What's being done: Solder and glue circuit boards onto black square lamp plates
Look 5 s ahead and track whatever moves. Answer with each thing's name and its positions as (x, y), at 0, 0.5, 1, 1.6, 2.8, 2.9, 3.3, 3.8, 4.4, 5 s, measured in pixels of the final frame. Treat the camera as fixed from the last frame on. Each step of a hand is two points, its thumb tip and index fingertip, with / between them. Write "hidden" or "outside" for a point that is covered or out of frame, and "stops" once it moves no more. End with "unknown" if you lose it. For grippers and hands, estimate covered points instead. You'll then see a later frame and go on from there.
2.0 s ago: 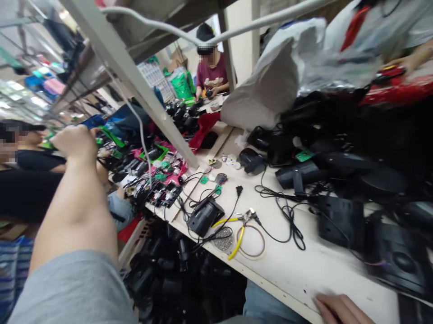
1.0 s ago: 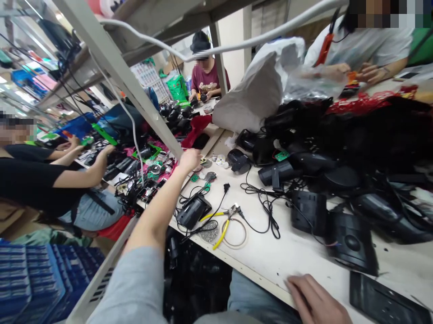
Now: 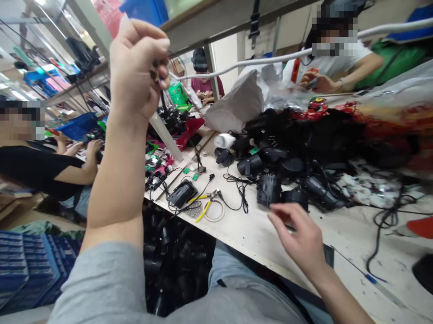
white round LED circuit board with wires: hidden (285, 215) (317, 253) (314, 252) (315, 252) stops
black and grey soldering iron: hidden outside outside outside outside outside outside outside outside (386, 302)
small white motor with wires: (224, 141) (347, 250) hidden hidden (357, 279) (357, 279) (357, 279) (357, 279) (357, 279) (349, 290)
left hand: (165, 53)/(163, 43) (276, 214)/(271, 208) (308, 256)/(298, 253) (307, 258)/(316, 258) (312, 266)/(319, 269) (311, 265)/(317, 268) (307, 260)/(315, 266) (305, 260)/(313, 267) (304, 261)/(310, 267) (311, 275)/(319, 279)
right hand: (268, 213)/(269, 206) (310, 236)/(304, 223) (354, 265)/(346, 269) (342, 280)/(336, 282) unknown

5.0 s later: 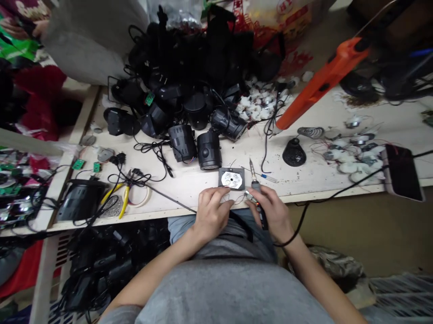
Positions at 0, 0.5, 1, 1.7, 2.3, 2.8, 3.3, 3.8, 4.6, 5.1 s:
black and grey soldering iron: (258, 200) (350, 178) (340, 207) (318, 216) (310, 222) (300, 225) (258, 219) (257, 209) (256, 207) (252, 208)
small white motor with wires: hidden hidden hidden hidden (257, 116) (213, 157) hidden hidden hidden hidden
left hand: (227, 203)/(232, 202) (227, 193)/(233, 188) (249, 123)/(253, 128) (248, 130)/(247, 132) (260, 111)/(258, 115) (228, 125)/(220, 121) (235, 203)/(229, 202) (234, 197)/(239, 195) (229, 194)/(234, 195) (230, 194)/(232, 195)
right hand: (250, 199)/(247, 190) (338, 161)/(347, 155) (315, 187)/(329, 181) (296, 197)/(299, 193) (287, 198)/(292, 195) (280, 206)/(283, 198) (237, 202)/(239, 193) (240, 192)/(241, 184) (239, 192)/(242, 184) (236, 193)/(238, 184)

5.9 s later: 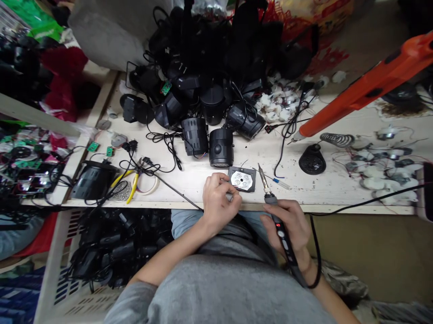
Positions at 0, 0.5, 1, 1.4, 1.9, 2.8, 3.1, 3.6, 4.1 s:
black and grey soldering iron: (281, 232) (293, 246) (287, 241) (287, 239) (293, 247) (292, 245) (290, 243) (289, 243) (293, 249)
right hand: (263, 212)/(261, 206) (268, 223)/(260, 217) (263, 219)/(256, 213) (264, 219)/(256, 212) (268, 224)/(260, 217) (268, 222)/(261, 217) (266, 221)/(260, 215) (265, 220)/(258, 215) (270, 224)/(262, 220)

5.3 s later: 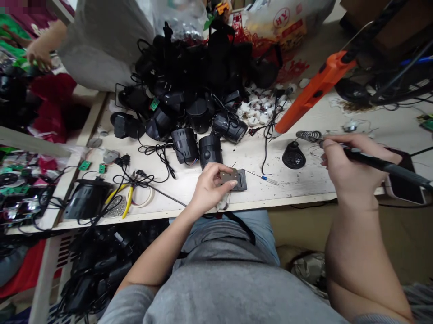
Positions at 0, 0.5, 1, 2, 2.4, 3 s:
white round LED circuit board with wires: (229, 178) (237, 181) (236, 181) (235, 181) (230, 181) (227, 180)
black and grey soldering iron: hidden (342, 166) (333, 152) stops
small white motor with wires: (222, 203) (232, 198) (232, 198) (261, 187) (239, 184) (228, 183)
left hand: (237, 181)/(233, 173) (234, 184)/(235, 182) (234, 185)/(236, 180) (235, 187)/(236, 180) (227, 187)/(236, 180) (234, 190)/(230, 184)

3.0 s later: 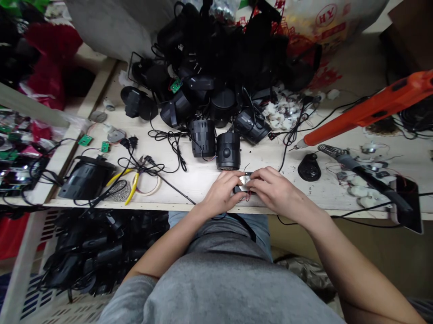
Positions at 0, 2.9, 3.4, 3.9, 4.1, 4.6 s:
orange electric screwdriver: (369, 110) (387, 230) (380, 212) (373, 198) (374, 152) (359, 159)
left hand: (248, 193)/(244, 186) (241, 202)/(240, 205) (245, 210)/(243, 212) (248, 195)/(243, 196) (248, 186)/(244, 189) (249, 185)/(246, 189)
right hand: (255, 185)/(246, 188) (378, 232)/(388, 186) unknown

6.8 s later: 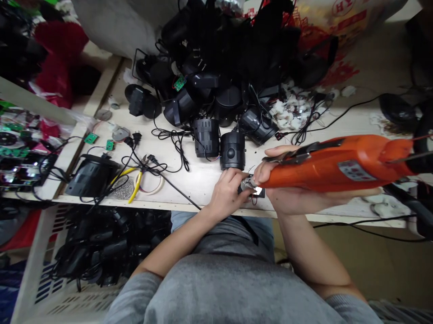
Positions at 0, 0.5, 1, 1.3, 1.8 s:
white round LED circuit board with wires: (255, 189) (256, 191) (257, 188) (256, 188) (232, 183)
black square lamp plate: (256, 191) (256, 191) (256, 191) (270, 194) (257, 187)
orange electric screwdriver: (335, 166) (311, 167) (350, 134) (430, 83) (430, 83)
left hand: (253, 188)/(249, 178) (251, 186)/(249, 179) (254, 188)/(259, 181) (255, 189)/(257, 181) (229, 186)/(231, 172)
right hand: (379, 186)/(272, 158) (352, 181)/(256, 159) (325, 155)/(326, 142) (250, 201)/(260, 176) (251, 197)/(258, 175)

